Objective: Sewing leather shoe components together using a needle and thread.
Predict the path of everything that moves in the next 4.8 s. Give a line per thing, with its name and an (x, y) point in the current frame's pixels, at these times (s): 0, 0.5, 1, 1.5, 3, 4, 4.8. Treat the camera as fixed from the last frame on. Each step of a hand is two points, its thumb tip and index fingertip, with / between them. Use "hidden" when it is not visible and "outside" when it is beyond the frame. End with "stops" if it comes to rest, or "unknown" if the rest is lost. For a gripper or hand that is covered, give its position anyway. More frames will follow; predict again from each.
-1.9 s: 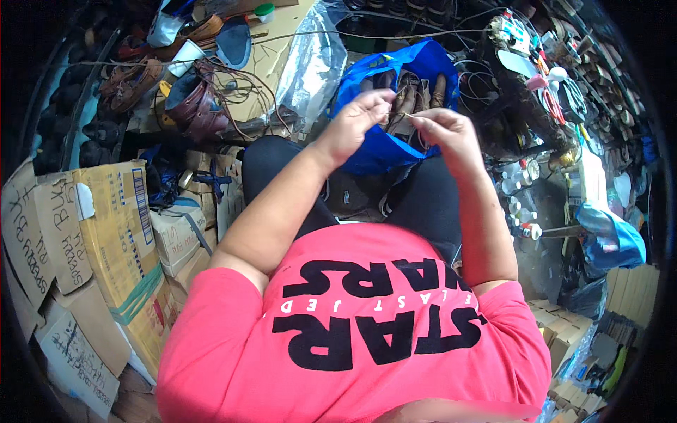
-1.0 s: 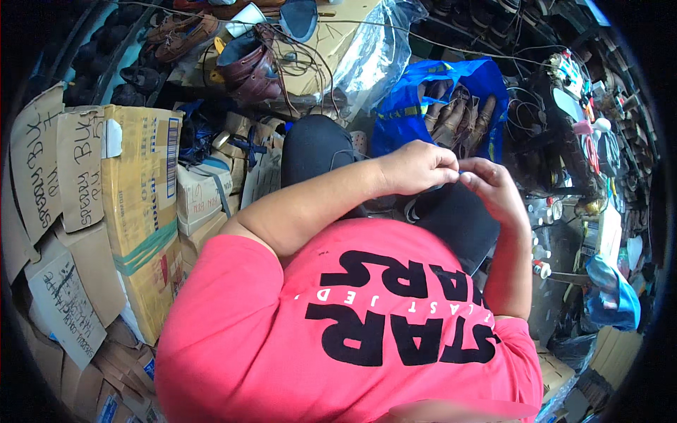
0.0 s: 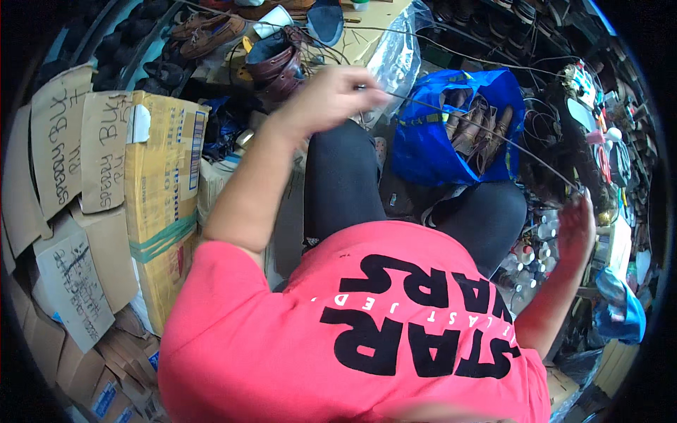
long dark brown thread: (481, 128) (461, 158) (436, 144) (411, 138) (382, 149) (381, 145) (377, 144)
left hand: (393, 102)/(389, 102) (469, 152)/(460, 140) (354, 83)/(365, 96) (382, 81)/(395, 90) (350, 114)/(368, 120) (360, 131)/(366, 129) (359, 131)/(365, 131)
right hand: (584, 198)/(573, 194) (481, 169)/(457, 167) (536, 193)/(541, 181) (420, 158)/(414, 154) (394, 56)/(390, 54) (365, 45)/(370, 42) (372, 45)/(373, 43)

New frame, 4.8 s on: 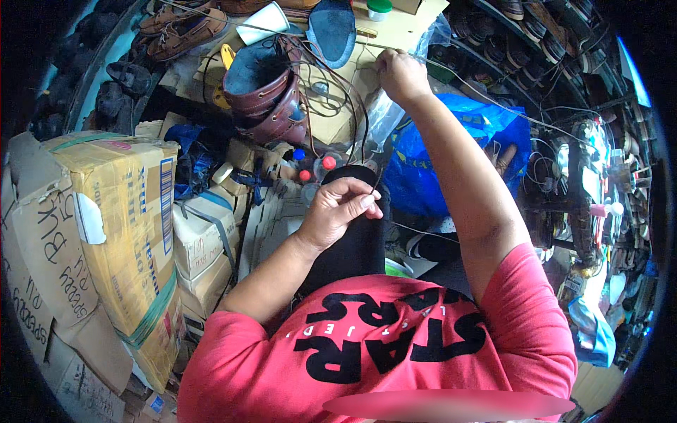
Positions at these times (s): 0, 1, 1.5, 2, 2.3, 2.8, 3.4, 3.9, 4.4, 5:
long dark brown thread: (387, 217) (388, 217) (388, 224) (406, 222) (416, 244) (428, 247) (438, 233) (453, 236) (459, 255) (477, 258)
thin sewing needle: hidden hidden hidden (427, 148) (446, 186) (450, 202) (453, 232) (462, 234) (465, 246) (477, 261)
left hand: (367, 198)/(373, 197) (369, 199)/(375, 197) (363, 189)/(376, 179) (397, 170)/(391, 153) (422, 203)/(421, 195) (438, 224)/(437, 211) (440, 238)/(441, 237) (452, 219)/(467, 209) (459, 246)/(470, 243) (473, 255)/(475, 253)
right hand: (382, 67)/(382, 63) (370, 67)/(370, 62) (367, 21)/(373, 21) (435, 152)/(435, 151) (456, 191)/(453, 188) (456, 211)/(451, 207) (465, 235)/(469, 221) (466, 239)/(464, 237) (470, 254)/(468, 251) (480, 268)/(477, 269)

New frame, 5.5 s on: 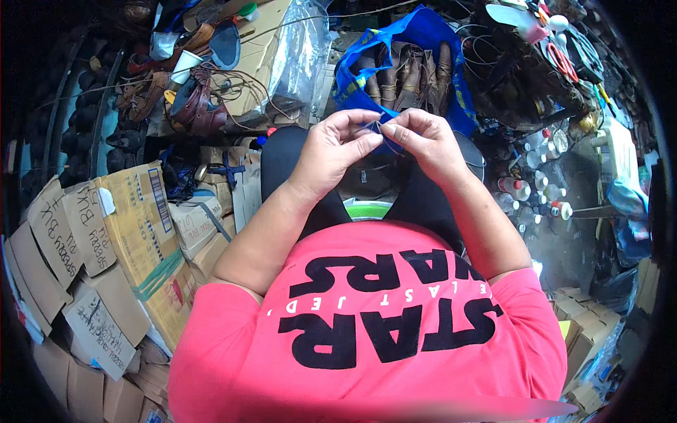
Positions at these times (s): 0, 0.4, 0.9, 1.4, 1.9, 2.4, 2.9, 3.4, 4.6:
long dark brown thread: (383, 141) (370, 137) (354, 139) (360, 134) (359, 136) (363, 140) (363, 148) (339, 149) (356, 161)
thin sewing needle: (379, 125) (378, 134) (360, 136) (366, 137) (363, 138) (366, 140) (368, 139) (375, 133) (364, 132)
left hand: (369, 130)/(376, 123) (363, 142)/(368, 141) (341, 140)/(352, 144) (350, 135)/(360, 124) (355, 135)/(356, 129) (355, 134)/(361, 126) (354, 141)/(359, 134) (317, 95)/(322, 95) (331, 107)/(339, 102)
right hand: (388, 127)/(388, 133) (386, 127)/(383, 127) (368, 141)/(367, 139) (374, 141)/(375, 141) (371, 143)/(373, 143) (370, 146)/(373, 146) (372, 145)/(374, 147) (379, 141)/(383, 143) (370, 143)/(374, 147)

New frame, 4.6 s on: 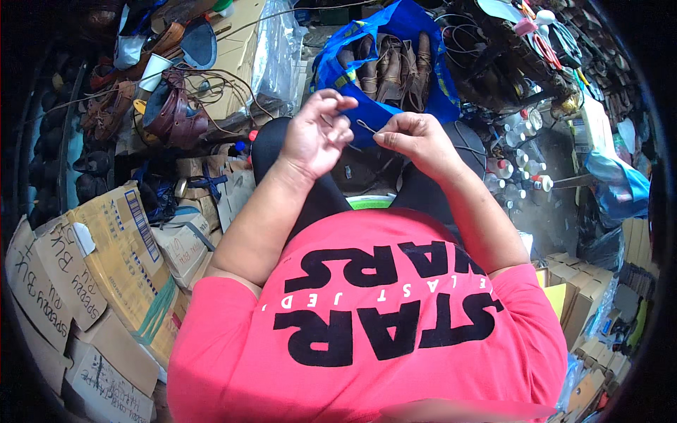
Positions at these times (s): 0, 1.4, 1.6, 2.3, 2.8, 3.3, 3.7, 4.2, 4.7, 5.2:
long dark brown thread: (365, 159) (363, 148) (368, 134) (368, 129) (369, 128) (373, 135) (357, 122) (354, 132) (355, 134) (363, 135)
thin sewing needle: (369, 128) (378, 108) (375, 107) (373, 108) (373, 106) (386, 102) (382, 118) (377, 135) hidden hidden
left hand: (334, 103)/(342, 98) (334, 116)/(353, 136) (373, 119)/(377, 106) (361, 108)/(359, 109) (363, 101)/(359, 100) (363, 81)/(360, 84) (330, 63)/(335, 63) (347, 84)/(344, 80) (349, 83)/(348, 80) (363, 91)/(358, 89)
right hand: (377, 139)/(380, 143) (389, 117)/(387, 121) (389, 114)/(385, 118) (369, 122)/(388, 129) (369, 121)/(383, 128) (383, 127)/(394, 133) (373, 165)/(374, 145) (384, 163)/(389, 159) (390, 156)/(397, 148) (389, 120)/(393, 106)

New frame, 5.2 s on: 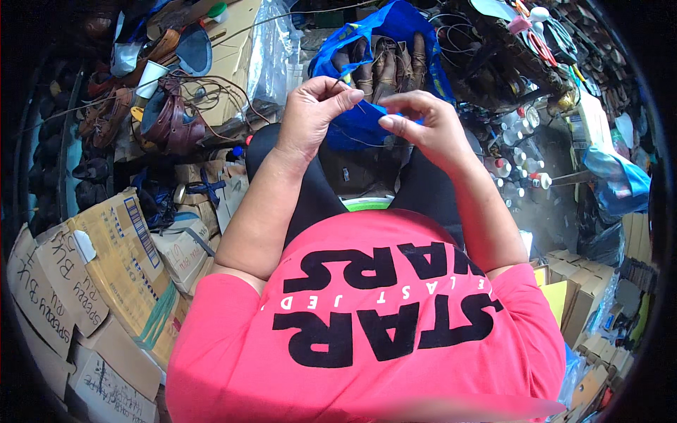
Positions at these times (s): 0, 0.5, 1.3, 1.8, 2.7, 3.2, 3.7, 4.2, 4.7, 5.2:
long dark brown thread: (358, 139) (362, 129) (375, 141) (376, 142) (366, 156) (366, 156) (366, 154) (367, 150) (364, 132) (359, 133)
left hand: (356, 94)/(352, 93) (370, 110)/(366, 108) (384, 132)/(382, 128) (376, 131)/(378, 129) (351, 110)/(365, 114) (351, 110)/(364, 114) (354, 112)/(366, 114) (360, 115)/(368, 119) (351, 115)/(358, 105) (350, 118)/(351, 111)
right hand: (384, 123)/(387, 108) (374, 118)/(368, 102) (389, 111)/(373, 103) (396, 105)/(386, 99) (392, 99)/(395, 95) (382, 105)/(384, 102) (379, 107)/(381, 105) (375, 118)/(381, 113) (381, 115)/(379, 107) (387, 111)/(386, 112)

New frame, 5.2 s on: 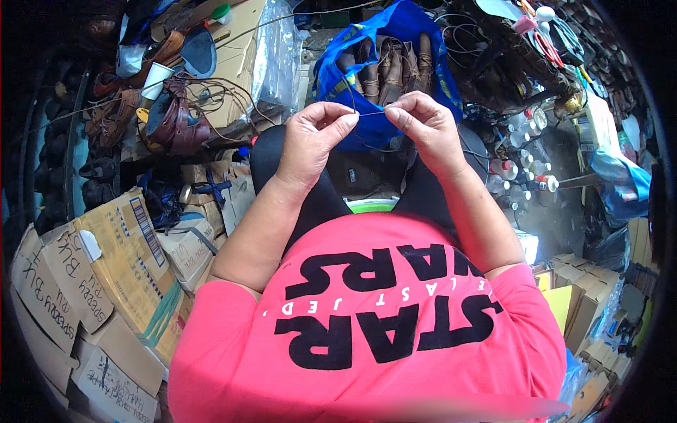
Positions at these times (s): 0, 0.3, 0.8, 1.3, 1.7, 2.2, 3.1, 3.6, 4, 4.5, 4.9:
long dark brown thread: (362, 135) (368, 126) (369, 124) (369, 139) (370, 143) (372, 140) (371, 117) (376, 118) (377, 116) (381, 118) (383, 112)
left hand: (353, 121)/(354, 113) (364, 129)/(364, 122) (372, 133)/(369, 109) (358, 122)/(366, 111) (357, 120)/(359, 117) (358, 102)/(363, 92) (366, 100)/(360, 103) (364, 102)/(368, 103) (365, 104)/(371, 102) (388, 120)/(392, 112) (377, 113)/(380, 106)
right hand: (390, 114)/(389, 114) (377, 126)/(378, 124) (383, 109)/(375, 105) (374, 125)/(377, 118) (374, 127)/(379, 123) (379, 115)/(373, 116) (376, 109)/(371, 100) (382, 112)/(377, 110) (388, 108)/(385, 104) (383, 108)/(385, 105) (391, 107)/(391, 106)

